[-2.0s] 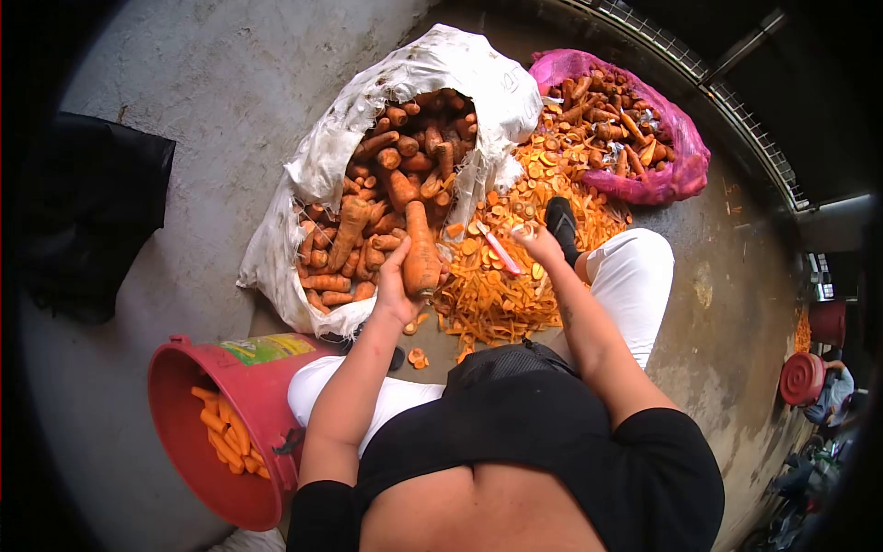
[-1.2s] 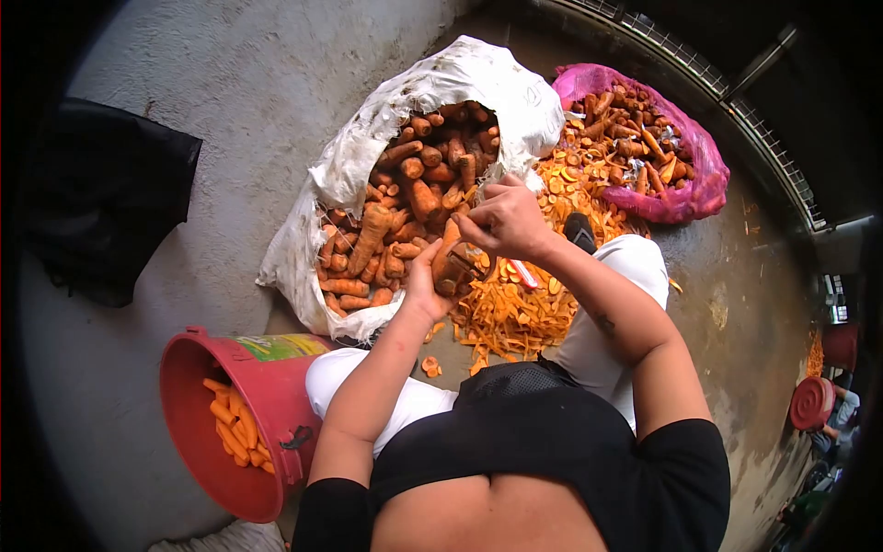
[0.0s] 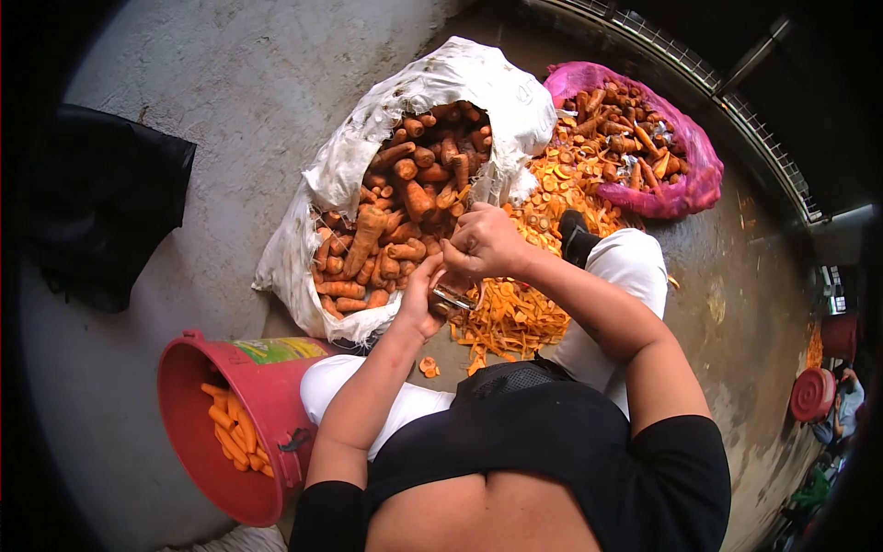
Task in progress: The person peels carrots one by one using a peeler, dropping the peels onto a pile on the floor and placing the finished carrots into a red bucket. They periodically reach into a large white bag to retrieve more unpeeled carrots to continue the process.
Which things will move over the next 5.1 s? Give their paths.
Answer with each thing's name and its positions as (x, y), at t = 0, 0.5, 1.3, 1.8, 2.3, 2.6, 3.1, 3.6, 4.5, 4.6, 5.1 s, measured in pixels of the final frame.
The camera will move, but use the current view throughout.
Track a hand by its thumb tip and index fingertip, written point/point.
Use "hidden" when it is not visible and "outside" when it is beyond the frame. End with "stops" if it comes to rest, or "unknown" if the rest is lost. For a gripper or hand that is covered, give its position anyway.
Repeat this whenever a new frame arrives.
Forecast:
metal peeler: (457, 291) (482, 217) (459, 290) (521, 181) (449, 287) (468, 223) (464, 257) (459, 262) (458, 291) (455, 288) (481, 199)
left hand: (434, 249)/(463, 259) (450, 269)/(477, 282) (436, 252)/(462, 253) (444, 270)/(472, 283) (422, 255)/(445, 255) (432, 265)/(460, 271) (421, 250)/(446, 253) (423, 255)/(446, 260) (426, 262)/(451, 262) (429, 263)/(453, 264) (426, 265)/(457, 269)
right hand: (447, 250)/(461, 255) (493, 187)/(510, 209) (453, 251)/(470, 256) (532, 152)/(540, 177) (437, 249)/(456, 255) (469, 190)/(483, 204) (455, 215)/(467, 227) (450, 226)/(467, 234) (451, 249)/(470, 256) (447, 248)/(466, 255) (493, 158)/(510, 182)

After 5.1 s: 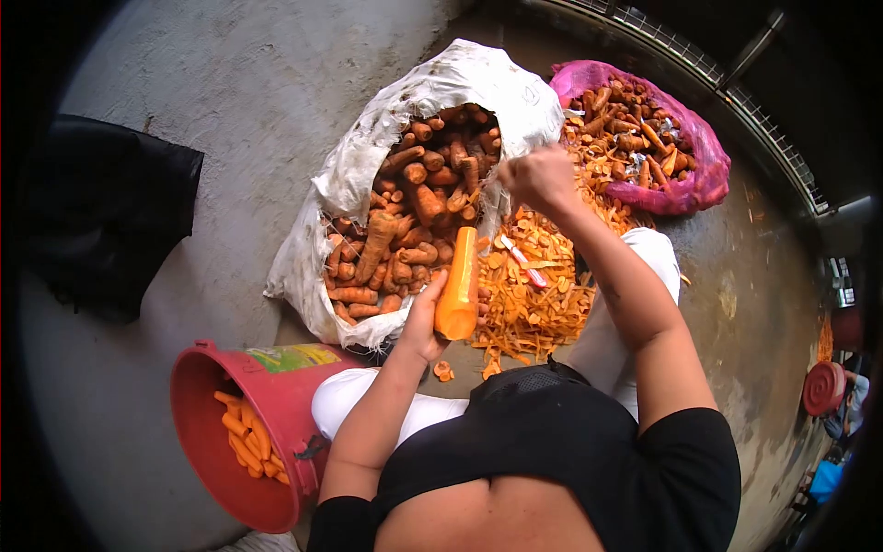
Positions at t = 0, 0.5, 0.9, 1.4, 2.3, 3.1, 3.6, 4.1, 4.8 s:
large carrot: (459, 287) (452, 282) (457, 289) (446, 280) (437, 275) (458, 285) (446, 282) (461, 284) (448, 279)
metal peeler: (494, 201) (467, 292) (490, 200) (465, 297) (464, 256) (479, 220) (455, 286) (485, 208) (459, 287)
left hand: (441, 270)/(472, 273) (437, 267)/(463, 268) (444, 272)/(473, 281) (437, 261)/(461, 262) (418, 256)/(445, 257) (441, 268)/(470, 272) (427, 264)/(449, 264) (444, 268)/(470, 276) (431, 259)/(453, 261)
right hand: (505, 160)/(522, 184) (456, 254)/(476, 260) (497, 166)/(512, 188) (455, 264)/(472, 265) (454, 212)/(472, 226) (476, 184)/(491, 198) (445, 245)/(462, 251) (490, 178)/(506, 196) (450, 248)/(473, 254)

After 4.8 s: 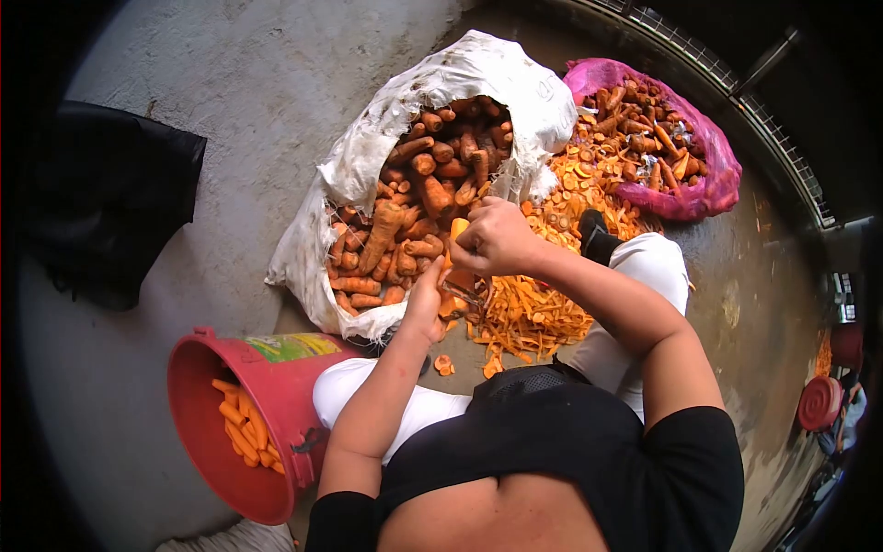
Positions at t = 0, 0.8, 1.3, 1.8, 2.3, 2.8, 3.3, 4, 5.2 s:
metal peeler: (466, 286) (458, 279) (460, 290) (502, 180) (455, 284) (503, 188) (459, 287) (498, 186) (474, 250)
right hand: (459, 245)/(482, 252) (450, 232)/(470, 242) (451, 246)/(470, 255) (510, 149)/(522, 167) (449, 243)/(472, 251) (513, 156)/(530, 178) (449, 242)/(468, 250) (509, 153)/(521, 172) (462, 201)/(477, 218)

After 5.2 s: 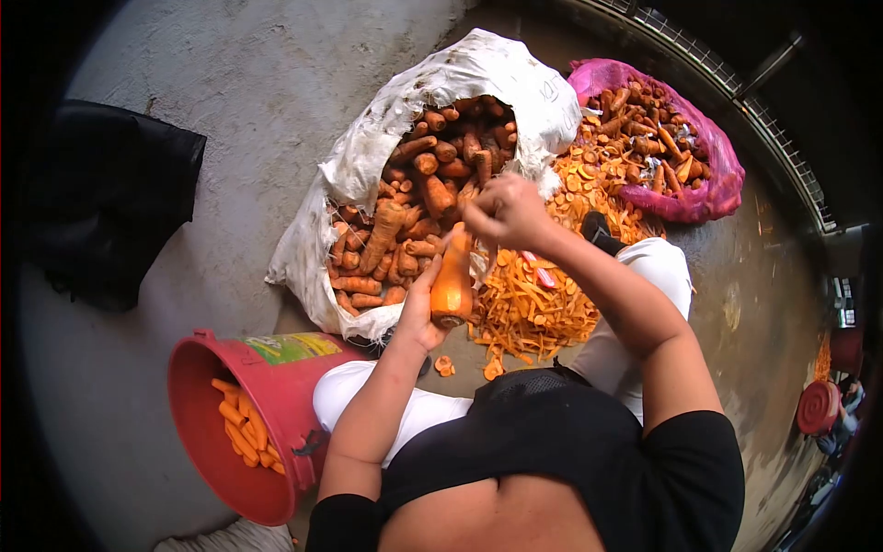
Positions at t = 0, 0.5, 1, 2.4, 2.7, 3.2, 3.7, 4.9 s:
large carrot: (453, 277) (460, 284) (450, 274) (456, 278) (458, 282) (453, 278) (454, 280) (435, 255)
metal peeler: (479, 255) (476, 246) (475, 290) (480, 253) (524, 176) (463, 305) (565, 151) (534, 248)
red-handled knife: (538, 269) (538, 269) (538, 269) (538, 269) (538, 269) (538, 269) (538, 269) (506, 279)
left hand: (431, 255)/(461, 259) (442, 265)/(472, 271) (430, 254)/(459, 258) (437, 257)/(468, 258) (443, 261)/(475, 267) (438, 262)/(468, 267) (440, 262)/(470, 266) (444, 265)/(431, 241)
right hand: (467, 205)/(482, 222) (475, 205)/(494, 222) (460, 242)/(477, 249) (472, 213)/(496, 230) (528, 135)/(540, 161) (458, 269)/(475, 270) (573, 144)/(563, 166) (526, 263)/(527, 258)

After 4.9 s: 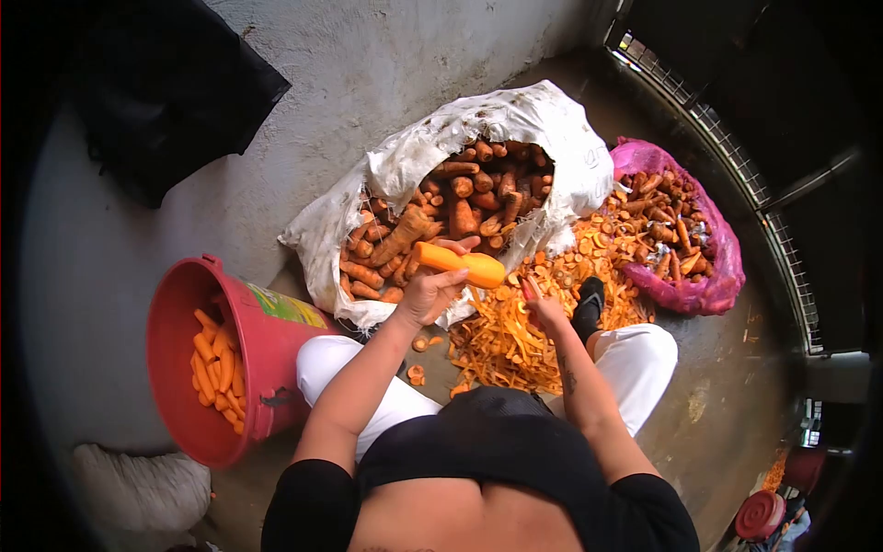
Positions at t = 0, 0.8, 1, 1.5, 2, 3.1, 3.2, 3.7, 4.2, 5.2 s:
large carrot: (459, 264) (461, 313) (467, 284) (463, 288) (464, 285) (458, 289) (459, 291) (459, 291) (464, 292) (474, 291)
metal peeler: (535, 291) (562, 270) (542, 281) (536, 319) (531, 326) (522, 323) stops
red-handled knife: (527, 288) (568, 405) (542, 467) (578, 516) (600, 542) (607, 527) (621, 537) (649, 521) (639, 477) (678, 409)
left hand: (464, 274)/(460, 251) (466, 334)/(488, 301) (483, 321)/(470, 279) (447, 294)/(450, 280) (448, 295)/(451, 281) (444, 298)/(448, 277) (445, 298)/(451, 276) (450, 301)/(454, 276) (454, 304)/(456, 278) (455, 302)/(465, 277)
right hand: (524, 302)/(526, 298) (525, 271)/(521, 248) (511, 286)/(513, 256) (526, 315)/(522, 304) (522, 321)/(514, 311) (513, 326)/(510, 324) (514, 326)/(510, 326) (512, 325)/(512, 333) (508, 318)/(511, 331) (518, 324)/(515, 324)

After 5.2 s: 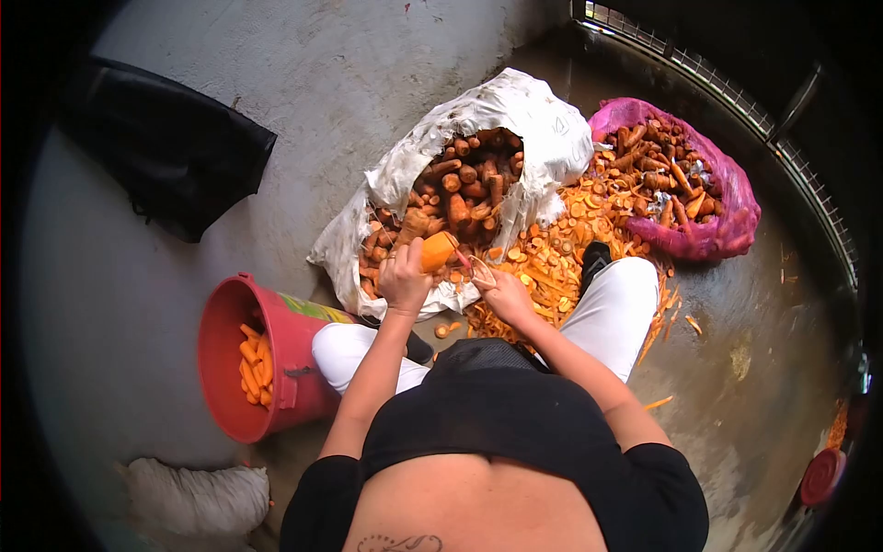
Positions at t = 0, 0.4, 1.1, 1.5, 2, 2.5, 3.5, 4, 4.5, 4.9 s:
large carrot: (430, 254) (432, 250) (395, 249) (415, 256) (420, 259) (421, 263) (420, 265) (433, 279) (436, 266) (434, 260)
metal peeler: (481, 273) (483, 272) (525, 253) (486, 281) (488, 287) (490, 285) (538, 235) (510, 310) (537, 243) (512, 285)
red-handled knife: (462, 258) (464, 255) (509, 235) (448, 253) (449, 259) (455, 259) (519, 218) (467, 286) (522, 232) (483, 257)
left hand: (418, 266)/(419, 244) (426, 259)/(420, 238) (404, 261)/(415, 233) (441, 277)/(438, 261) (440, 281)/(447, 259) (438, 281)/(442, 268) (437, 296)/(440, 266) (440, 306)/(447, 288) (451, 293)/(445, 262) (437, 272)/(423, 247)
right hand: (474, 276)/(479, 280) (476, 273)/(483, 276) (516, 252)/(513, 253) (472, 279)/(472, 261) (477, 283)/(480, 270) (477, 280)/(485, 272) (527, 239)/(531, 232) (495, 305)/(502, 298) (528, 246)/(533, 250) (498, 281)/(496, 276)

